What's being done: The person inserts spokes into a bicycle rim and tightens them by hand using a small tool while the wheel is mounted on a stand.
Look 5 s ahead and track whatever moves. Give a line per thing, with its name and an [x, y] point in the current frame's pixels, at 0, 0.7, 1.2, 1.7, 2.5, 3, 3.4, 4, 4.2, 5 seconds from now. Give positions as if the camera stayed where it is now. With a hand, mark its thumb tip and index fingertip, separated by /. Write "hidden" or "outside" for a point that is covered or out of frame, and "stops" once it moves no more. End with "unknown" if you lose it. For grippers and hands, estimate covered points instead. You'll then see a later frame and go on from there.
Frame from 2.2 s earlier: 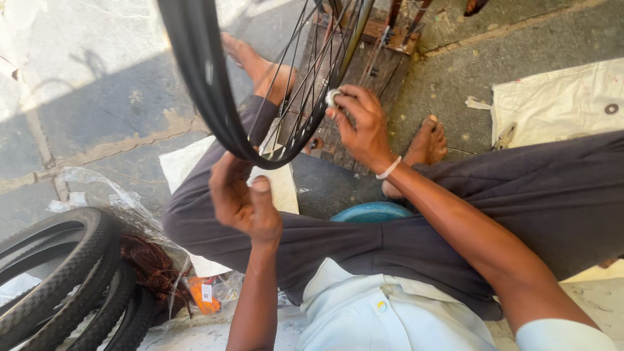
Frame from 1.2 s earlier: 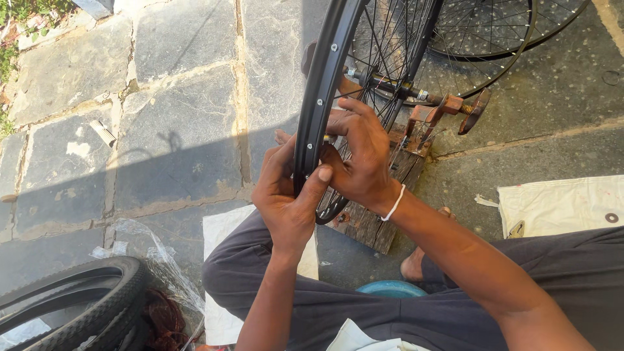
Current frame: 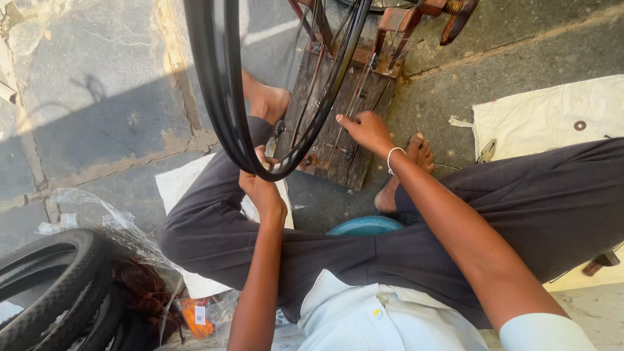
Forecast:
black spoked bicycle wheel: [273, 78] [250, 84] [244, 85] [242, 82] [267, 93] [246, 90] [251, 89] [252, 87] [245, 88] [282, 66]
left hand: [260, 157]/[264, 151] [291, 161]/[291, 154] [306, 161]/[290, 147] [297, 163]/[287, 151] [252, 130]/[224, 116] [302, 164]/[293, 154] [277, 171]/[261, 167] [290, 168]/[273, 162] [304, 159]/[292, 148] [258, 172]/[265, 156]
right hand: [331, 116]/[357, 136] [326, 109]/[343, 127] [327, 113]/[340, 128] [327, 113]/[339, 129] [326, 111]/[341, 128] [327, 112]/[343, 129] [326, 110]/[340, 127] [325, 111]/[340, 128] [325, 111]/[340, 128] [279, 164]/[271, 144]

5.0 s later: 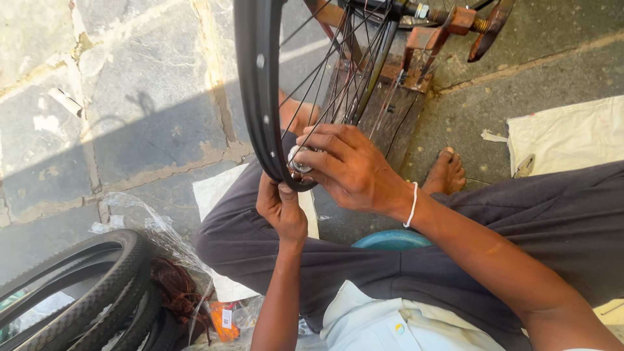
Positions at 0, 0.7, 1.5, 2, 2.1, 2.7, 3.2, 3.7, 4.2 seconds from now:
black spoked bicycle wheel: [312, 83] [328, 41] [309, 83] [316, 98] [324, 100] [352, 85] [352, 84] [334, 89] [340, 90]
small round metal spoke wrench: [299, 160] [283, 129] [430, 99] [443, 125] [440, 128] [412, 148] [345, 186] [330, 186] [335, 184]
left hand: [286, 182]/[293, 167] [259, 150]/[262, 130] [285, 150]/[291, 145] [336, 114]/[322, 109] [338, 116]/[322, 107] [243, 75]/[247, 80] [244, 74]/[247, 80] [244, 74]/[246, 78] [326, 104]/[323, 104]
right hand: [307, 174]/[300, 155] [271, 131]/[278, 114] [430, 106]/[436, 98] [447, 128]/[446, 128] [444, 130]/[442, 132] [415, 153]/[415, 153] [339, 192]/[348, 192] [317, 185]/[331, 184] [325, 182]/[337, 183]

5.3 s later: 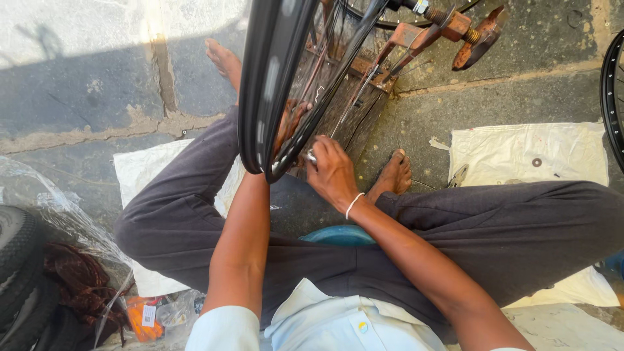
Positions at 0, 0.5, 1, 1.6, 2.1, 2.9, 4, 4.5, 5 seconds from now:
black spoked bicycle wheel: [297, 78] [292, 87] [293, 83] [285, 87] [281, 84] [292, 90] [352, 7] [357, 14] [315, 57]
small round metal spoke wrench: [311, 157] [298, 171] [296, 172] [282, 193] [289, 184] [310, 176] [285, 91] [290, 96] [412, 72]
left hand: [299, 108]/[296, 107] [299, 108]/[296, 107] [300, 109]/[297, 108] [299, 104]/[288, 110] [297, 104]/[286, 111] [298, 98]/[289, 109] [255, 103]/[260, 91] [248, 89]/[274, 89] [221, 161]/[244, 127]
right hand: [305, 155]/[312, 148] [288, 170]/[300, 166] [284, 164]/[296, 166] [258, 184]/[283, 190] [278, 179]/[292, 179] [298, 184]/[306, 176] [276, 99]/[271, 63] [281, 112]/[298, 73] [408, 84]/[415, 77]

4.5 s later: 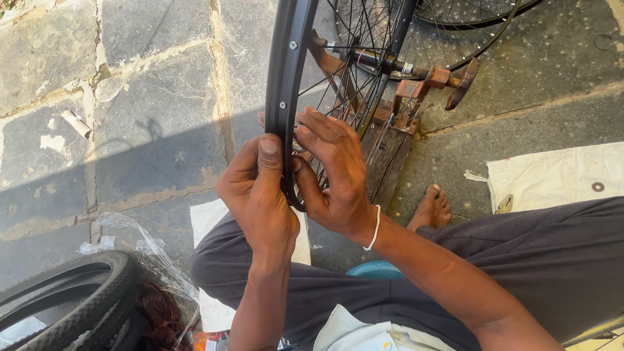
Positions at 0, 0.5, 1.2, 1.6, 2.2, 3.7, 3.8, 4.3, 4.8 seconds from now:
black spoked bicycle wheel: [336, 88] [319, 117] [365, 112] [379, 105] [381, 103] [330, 111] [327, 115] [335, 118] [336, 123]
small round metal spoke wrench: [298, 144] [403, 116] [398, 197] [382, 204] [340, 212] [318, 220] [313, 219] [330, 212] [328, 212]
left hand: [269, 143]/[289, 141] [258, 194]/[274, 170] [331, 153]/[330, 152] [341, 151]/[334, 149] [343, 150]/[335, 149] [331, 150]/[326, 159] stops
right hand: [295, 156]/[300, 130] [400, 126]/[407, 119] [398, 203]/[400, 202] [380, 211]/[383, 208] [326, 219]/[341, 213] [295, 214]/[317, 219] [295, 212]/[316, 219] [322, 212]/[331, 208] [320, 207]/[330, 209]

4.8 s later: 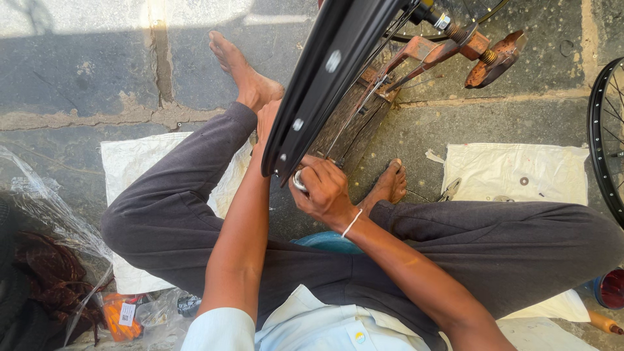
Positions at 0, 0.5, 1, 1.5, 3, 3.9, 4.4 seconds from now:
black spoked bicycle wheel: [327, 73] [328, 61] [324, 62] [369, 22] [394, 68] [405, 60] [389, 60]
small round metal spoke wrench: [299, 180] [317, 200] [323, 153] [310, 119] [378, 195] [308, 195] [306, 187]
left hand: [297, 107]/[289, 110] [298, 106]/[291, 110] [265, 155]/[276, 157] [274, 143]/[272, 122] [318, 107]/[306, 106] stops
right hand: [289, 173]/[303, 178] [307, 211]/[314, 209] [325, 173]/[325, 145] [308, 158]/[274, 85] [379, 202]/[379, 199] [304, 204]/[310, 201] [288, 175]/[294, 170]

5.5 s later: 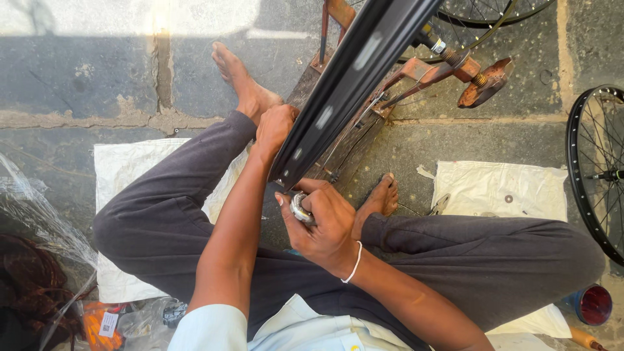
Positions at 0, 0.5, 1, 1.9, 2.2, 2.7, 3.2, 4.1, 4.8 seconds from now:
black spoked bicycle wheel: [351, 78] [333, 83] [327, 91] [342, 71] [374, 46] [381, 43] [387, 47] [296, 89] [269, 110]
small round metal spoke wrench: [301, 208] [300, 189] [300, 186] [303, 152] [314, 133] [315, 118] [317, 123] [359, 140] [324, 146]
left hand: [303, 115]/[297, 120] [298, 116]/[294, 116] [297, 116]/[294, 112] [271, 179]/[271, 151] [281, 148]/[279, 127] [282, 126]/[282, 113] [286, 124]/[302, 137] [220, 150]/[234, 146] [273, 168]/[270, 163]
right hand: [275, 194]/[303, 205] [291, 186]/[303, 184] [293, 180]/[304, 183] [297, 172]/[306, 143] [301, 143]/[315, 107] [306, 120]/[325, 98] [310, 140]/[333, 106] [356, 142]/[362, 138] [318, 152]/[322, 142]

